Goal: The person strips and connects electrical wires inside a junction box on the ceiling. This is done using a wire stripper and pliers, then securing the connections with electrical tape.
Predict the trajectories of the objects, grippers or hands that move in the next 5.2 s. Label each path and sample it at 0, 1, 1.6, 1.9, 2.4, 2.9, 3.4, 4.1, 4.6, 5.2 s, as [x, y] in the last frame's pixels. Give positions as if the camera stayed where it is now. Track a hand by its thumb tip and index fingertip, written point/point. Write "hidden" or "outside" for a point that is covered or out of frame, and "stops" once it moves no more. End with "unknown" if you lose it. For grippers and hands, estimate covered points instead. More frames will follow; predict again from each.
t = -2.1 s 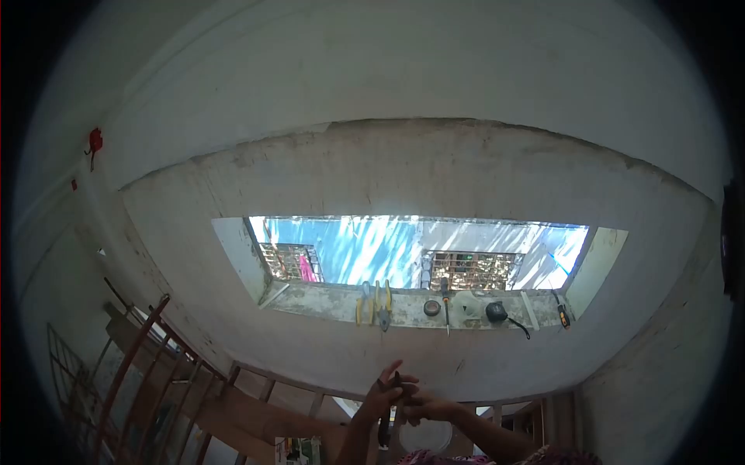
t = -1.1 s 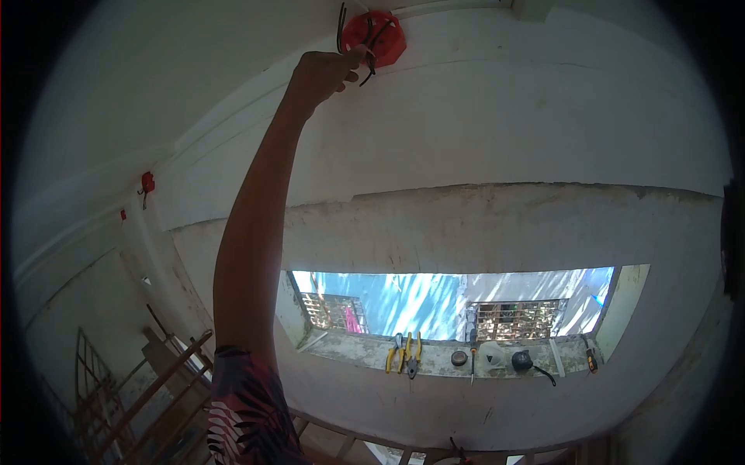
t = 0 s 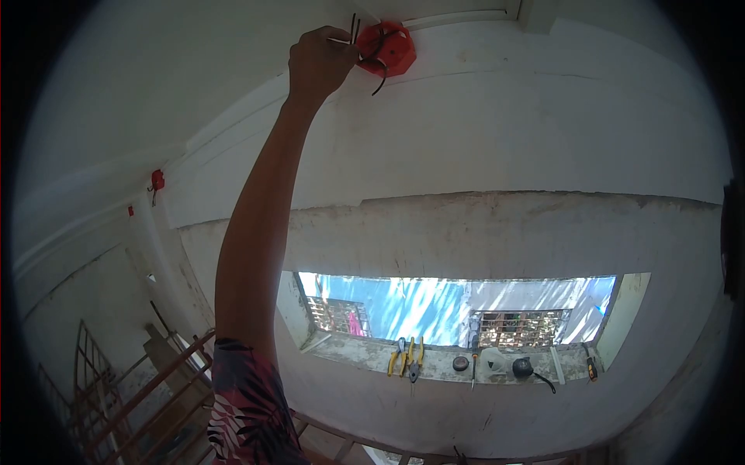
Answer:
black and red wire stripper: [460, 457] [484, 451] [539, 378] [558, 157] [451, 59] [454, 59] [476, 66] [498, 385] [539, 352] [539, 365]
black electrical wires: [363, 49] [396, 13] [431, 26] [434, 36] [435, 33] [437, 34] [431, 35] hidden hidden [374, 51]
left hand: [352, 50]/[344, 39] [400, 14]/[401, 7] [430, 29]/[434, 31] [429, 38]/[434, 37] [419, 36]/[426, 38] [416, 38]/[424, 40] [411, 35]/[415, 25] outside/[207, 443] [311, 437]/[290, 404] [410, 362]/[407, 359]
right hand: outside/[462, 457] [479, 462]/[483, 454] [525, 392]/[526, 380] [538, 180]/[530, 160] [437, 73]/[440, 73] [442, 72]/[446, 71] [468, 76]/[471, 84] [490, 386]/[484, 388] [534, 361]/[537, 354] [533, 376]/[540, 367]

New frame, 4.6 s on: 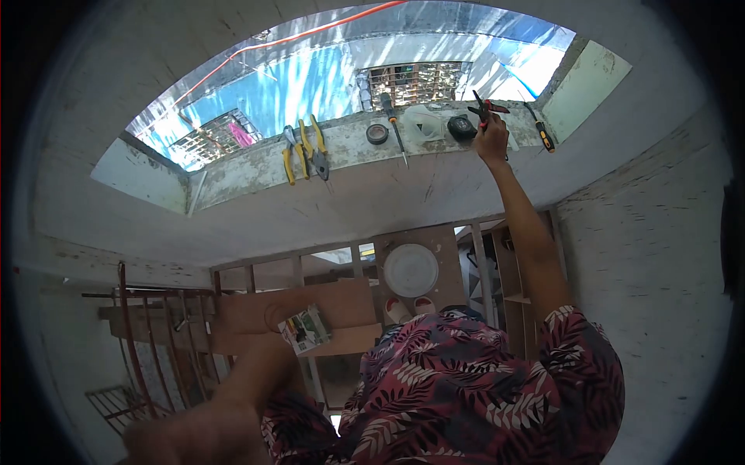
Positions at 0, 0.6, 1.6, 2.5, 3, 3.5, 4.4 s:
black and red wire stripper: [485, 112] [484, 127] [485, 125] [483, 125] [483, 125] [484, 125] hidden
right hand: [481, 123]/[482, 114] [480, 140]/[485, 130] [480, 138]/[483, 134] [481, 139]/[486, 128] [481, 141]/[486, 132] [481, 142]/[484, 140] unknown

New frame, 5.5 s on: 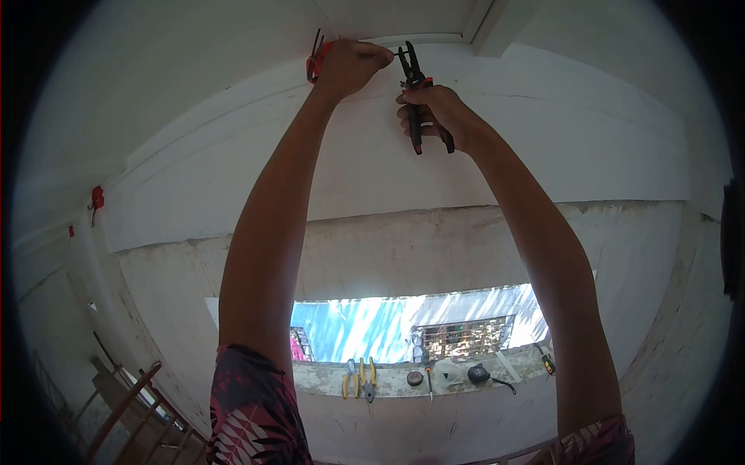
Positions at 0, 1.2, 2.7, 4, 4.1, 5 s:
black and red wire stripper: [418, 88] [408, 91] [401, 102] [480, 180] [492, 261] [471, 446]
black electrical wires: [393, 53] [390, 59] [379, 68] [332, 72] stops
left hand: [390, 57]/[387, 55] [384, 63]/[387, 62] [401, 92]/[370, 84] [409, 210]/[427, 161] [388, 235]/[399, 203] [316, 197]/[312, 178]
right hand: [404, 92]/[400, 105] [395, 95]/[394, 104] [391, 108]/[399, 112] [466, 198]/[456, 180] [479, 277]/[473, 248] [473, 448]/[478, 450]

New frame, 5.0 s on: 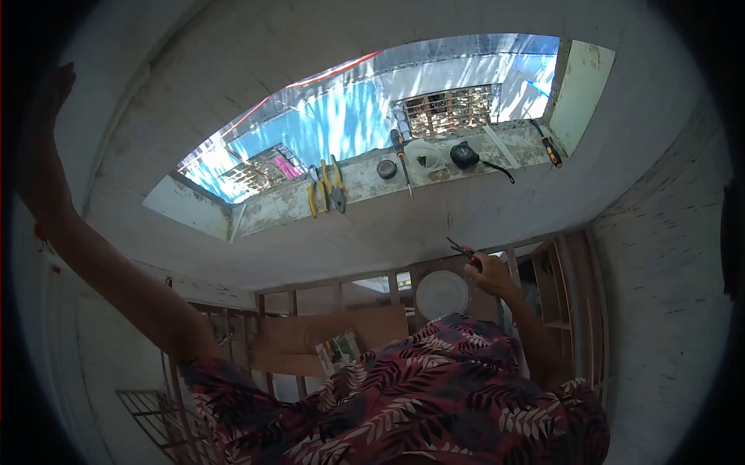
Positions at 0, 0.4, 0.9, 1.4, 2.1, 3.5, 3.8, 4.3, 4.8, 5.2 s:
black and red wire stripper: [469, 255] [490, 149] [505, 126] [504, 122] hidden [494, 142] stops
right hand: [469, 266]/[475, 266] [491, 160]/[492, 157] [500, 136]/[507, 133] [496, 127]/[507, 131] [468, 110]/[469, 107] unknown

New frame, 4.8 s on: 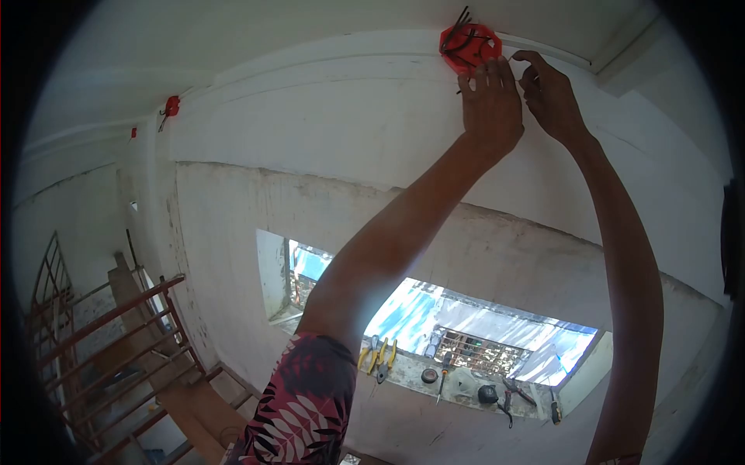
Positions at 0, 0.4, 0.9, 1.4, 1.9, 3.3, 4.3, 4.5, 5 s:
black electrical wires: [477, 53] [481, 62] [477, 60] [474, 58] [475, 62] [460, 56] [456, 56] [457, 58] [464, 61]
left hand: [505, 104]/[497, 57] [486, 75]/[500, 68] [474, 82]/[477, 73] [459, 66]/[456, 60] [479, 58]/[477, 49] [446, 40]/[449, 31] [440, 33]/[437, 19] [450, 44]/[441, 37] [453, 28]/[440, 25]
right hand: [528, 85]/[518, 60] [520, 69]/[514, 59] [534, 90]/[522, 80] [532, 88]/[520, 75] [527, 90]/[510, 72] [526, 65]/[520, 60] [530, 73]/[523, 65] [530, 73]/[519, 63] [531, 75]/[520, 70]

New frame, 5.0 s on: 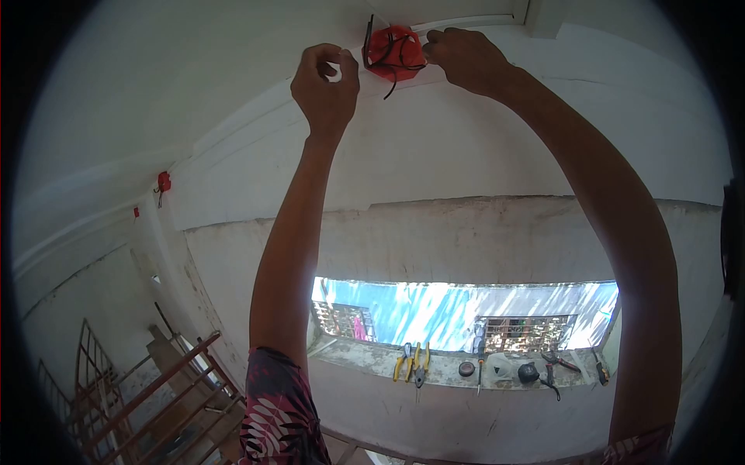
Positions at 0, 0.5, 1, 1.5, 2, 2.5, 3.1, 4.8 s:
left hand: [349, 50]/[340, 52] [408, 70]/[421, 65] [407, 76]/[422, 71] [402, 79]/[418, 73] [402, 77]/[419, 69] [403, 74]/[417, 68] [406, 82]/[418, 76] outside
right hand: [449, 56]/[438, 56] [447, 57]/[436, 59] [446, 57]/[442, 60] [438, 51]/[438, 49] [425, 53]/[429, 51] [424, 52]/[434, 61] [435, 55]/[447, 52] [473, 241]/[471, 233]

